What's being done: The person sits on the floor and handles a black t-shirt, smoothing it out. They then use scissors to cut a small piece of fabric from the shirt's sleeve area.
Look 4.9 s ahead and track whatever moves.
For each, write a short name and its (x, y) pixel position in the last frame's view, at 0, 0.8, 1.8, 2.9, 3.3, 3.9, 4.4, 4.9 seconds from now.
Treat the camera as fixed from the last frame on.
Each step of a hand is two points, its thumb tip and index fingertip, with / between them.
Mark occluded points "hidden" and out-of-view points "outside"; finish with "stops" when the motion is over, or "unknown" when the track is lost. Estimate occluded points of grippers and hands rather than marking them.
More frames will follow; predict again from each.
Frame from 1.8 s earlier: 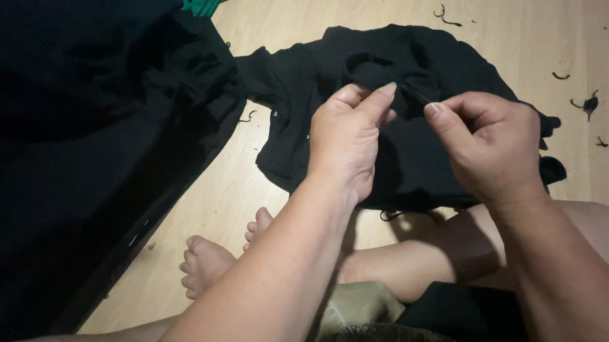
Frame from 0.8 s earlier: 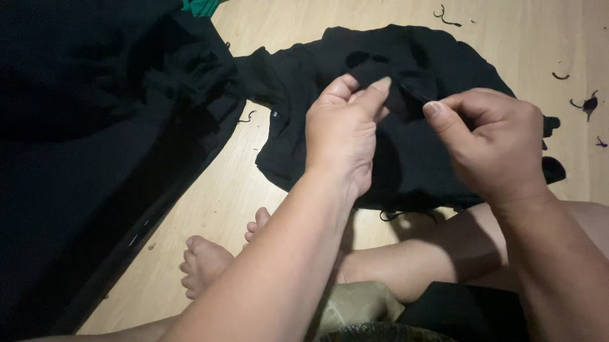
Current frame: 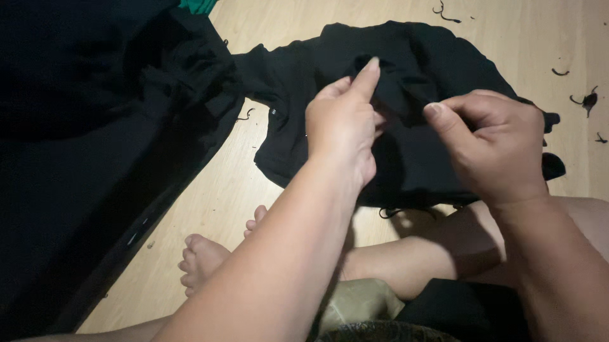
black thread snips (scissors): (428, 102) (437, 92) (437, 100) (436, 95) (428, 96) (423, 97) (423, 98) (426, 102)
left hand: (372, 65)/(364, 81) (403, 83)/(386, 72) (401, 92)/(389, 77) (393, 81)/(381, 100) (402, 92)/(388, 101) (399, 94)/(393, 84) (398, 92)/(388, 100) (391, 88)/(371, 79)
right hand: (433, 110)/(433, 119) (441, 102)/(439, 111) (438, 111)/(441, 113) (441, 104)/(442, 108) (432, 104)/(434, 111) (429, 107)/(430, 114) (427, 110)/(425, 114) (431, 111)/(432, 115)

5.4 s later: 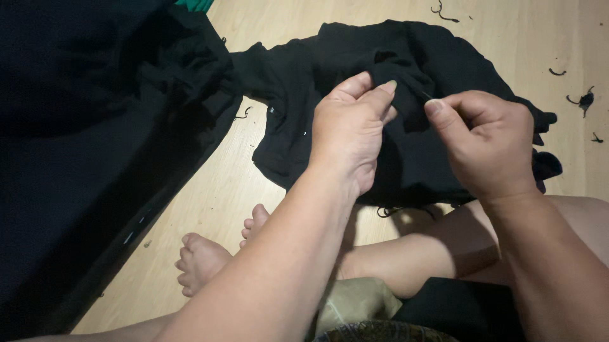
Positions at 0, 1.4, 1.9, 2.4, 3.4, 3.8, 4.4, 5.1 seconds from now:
black t-shirt: (403, 105) (393, 112) (389, 113) (377, 118) (392, 110) (386, 103) (384, 115) (383, 120)
black thread snips (scissors): (430, 98) (507, 75) (467, 92) (410, 84) (448, 112) (442, 115) (426, 86) (405, 97)
left hand: (395, 88)/(375, 76) (345, 91)/(351, 109) (314, 76)/(324, 87) (345, 67)/(336, 58) (309, 75)/(321, 84) (306, 79)/(318, 90) (351, 83)/(334, 122) (378, 105)/(350, 120)
right hand: (434, 109)/(434, 117) (451, 92)/(483, 96) (431, 119)/(445, 111) (396, 103)/(397, 103) (434, 79)/(429, 85) (430, 93)/(428, 100) (402, 108)/(408, 103) (411, 113)/(409, 95)

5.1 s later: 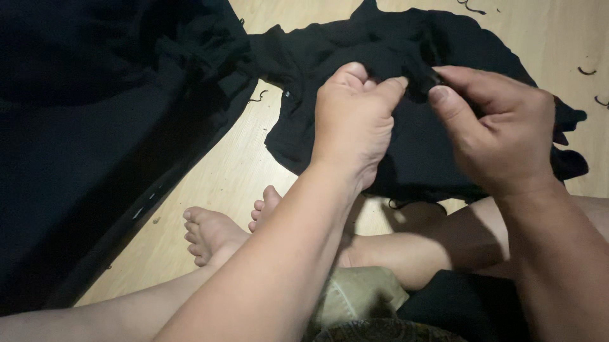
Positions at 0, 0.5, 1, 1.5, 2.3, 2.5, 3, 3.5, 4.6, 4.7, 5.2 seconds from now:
black thread snips (scissors): (434, 78) (426, 84) (436, 82) (432, 81) (432, 79) (431, 78) (434, 78) (436, 83) (431, 82) (430, 82) (474, 84)
left hand: (405, 84)/(374, 98) (383, 59)/(364, 104) (390, 79)/(363, 106) (404, 89)/(389, 110) (394, 75)/(389, 78) (396, 77)/(389, 82) (404, 77)/(401, 71) (399, 83)/(393, 66) (399, 72)/(395, 89) (400, 72)/(394, 88) (394, 73)/(384, 84)
right hand: (439, 95)/(438, 76) (428, 98)/(428, 84) (428, 98)/(439, 80) (428, 97)/(438, 83) (426, 96)/(434, 83) (428, 94)/(435, 84) (434, 93)/(439, 85) (433, 98)/(440, 88) (428, 99)/(436, 88) (429, 100)/(437, 88) (496, 68)/(462, 78)

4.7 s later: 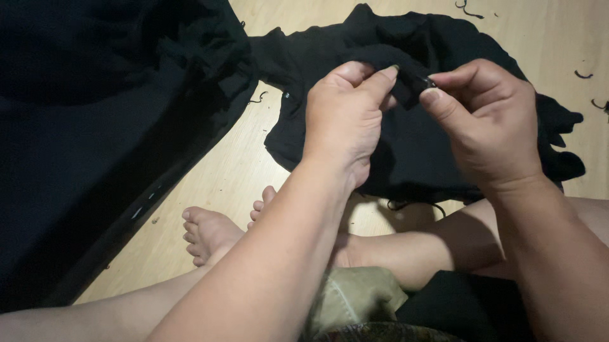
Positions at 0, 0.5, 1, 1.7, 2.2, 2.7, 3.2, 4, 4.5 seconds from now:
black t-shirt: (407, 103) (412, 103) (403, 93) (423, 110) (425, 95) (418, 83) (416, 87) (407, 83) (405, 85)
black thread snips (scissors): (427, 82) (470, 84) (477, 74) (471, 56) (515, 14) outside outside (479, 30) (461, 64)
left hand: (397, 72)/(391, 87) (391, 72)/(381, 83) (373, 91)/(348, 99) (416, 112)/(420, 111) (408, 59)/(410, 78) (378, 40)/(379, 46) (372, 62)/(374, 12) (414, 54)/(398, 81) (370, 53)/(377, 62)
right hand: (425, 100)/(434, 88) (491, 68)/(458, 78) (434, 83)/(433, 81) (433, 102)/(454, 87) (467, 64)/(489, 48) (496, 22)/(516, 8) (497, 20)/(516, 16) (419, 71)/(450, 66) (431, 88)/(442, 83)

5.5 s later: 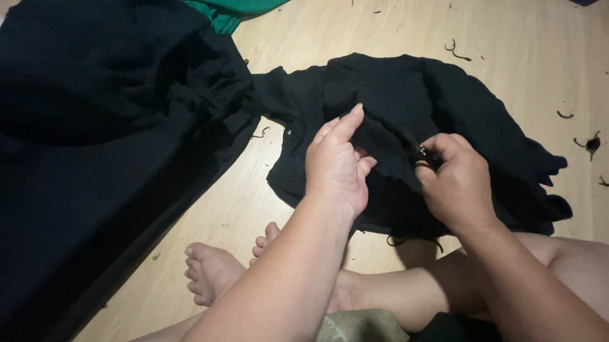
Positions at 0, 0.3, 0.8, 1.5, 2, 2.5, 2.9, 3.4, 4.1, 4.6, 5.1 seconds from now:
black thread snips (scissors): (422, 152) (421, 153) (417, 156) (408, 154) (406, 158) (414, 152) (436, 143) (439, 149) (450, 139) (425, 131) (431, 116)
left hand: (362, 114)/(352, 122) (353, 111)/(357, 118) (350, 113)/(356, 119) (349, 118)/(352, 127) (356, 108)/(351, 121) (383, 109)/(370, 124) (357, 108)/(355, 121) (369, 95)/(346, 86) (387, 119)/(334, 90) (390, 120)/(352, 101) (360, 117)/(340, 104)
right hand: (425, 169)/(421, 156) (423, 170)/(421, 157) (419, 173)/(416, 161) (395, 163)/(406, 142) (400, 172)/(403, 151) (416, 169)/(408, 149) (438, 158)/(435, 142) (434, 154)/(436, 146) (437, 148)/(440, 139) (409, 139)/(419, 128) (426, 113)/(422, 130)

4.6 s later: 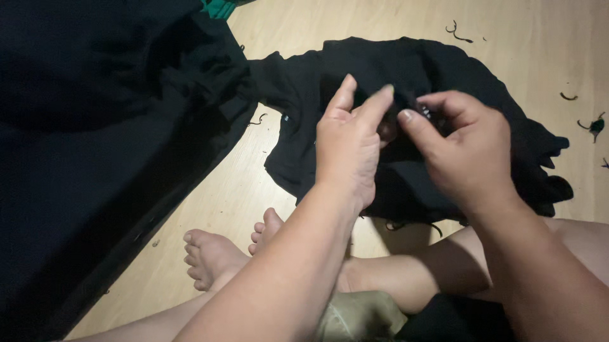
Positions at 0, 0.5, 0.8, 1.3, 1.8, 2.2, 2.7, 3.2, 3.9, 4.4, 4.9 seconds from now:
black thread snips (scissors): (425, 111) (432, 98) (415, 97) (471, 94) (475, 102) (471, 104) (475, 107) (475, 90) (474, 84) (449, 125) (452, 128)
left hand: (389, 99)/(350, 83) (358, 96)/(338, 86) (357, 92)/(342, 86) (353, 103)/(353, 91) (360, 78)/(315, 62) (367, 108)/(393, 143) (366, 92)/(352, 121) (356, 100)/(343, 123) (320, 86)/(330, 91) (327, 87)/(308, 96) (339, 82)/(318, 94)
right hand: (408, 120)/(419, 108) (426, 94)/(422, 113) (415, 110)/(402, 122) (455, 91)/(439, 85) (464, 85)/(440, 81) (469, 85)/(441, 88) (438, 115)/(445, 111) (440, 89)/(438, 109) (449, 72)/(441, 77) (456, 87)/(446, 92) (464, 85)/(454, 87)

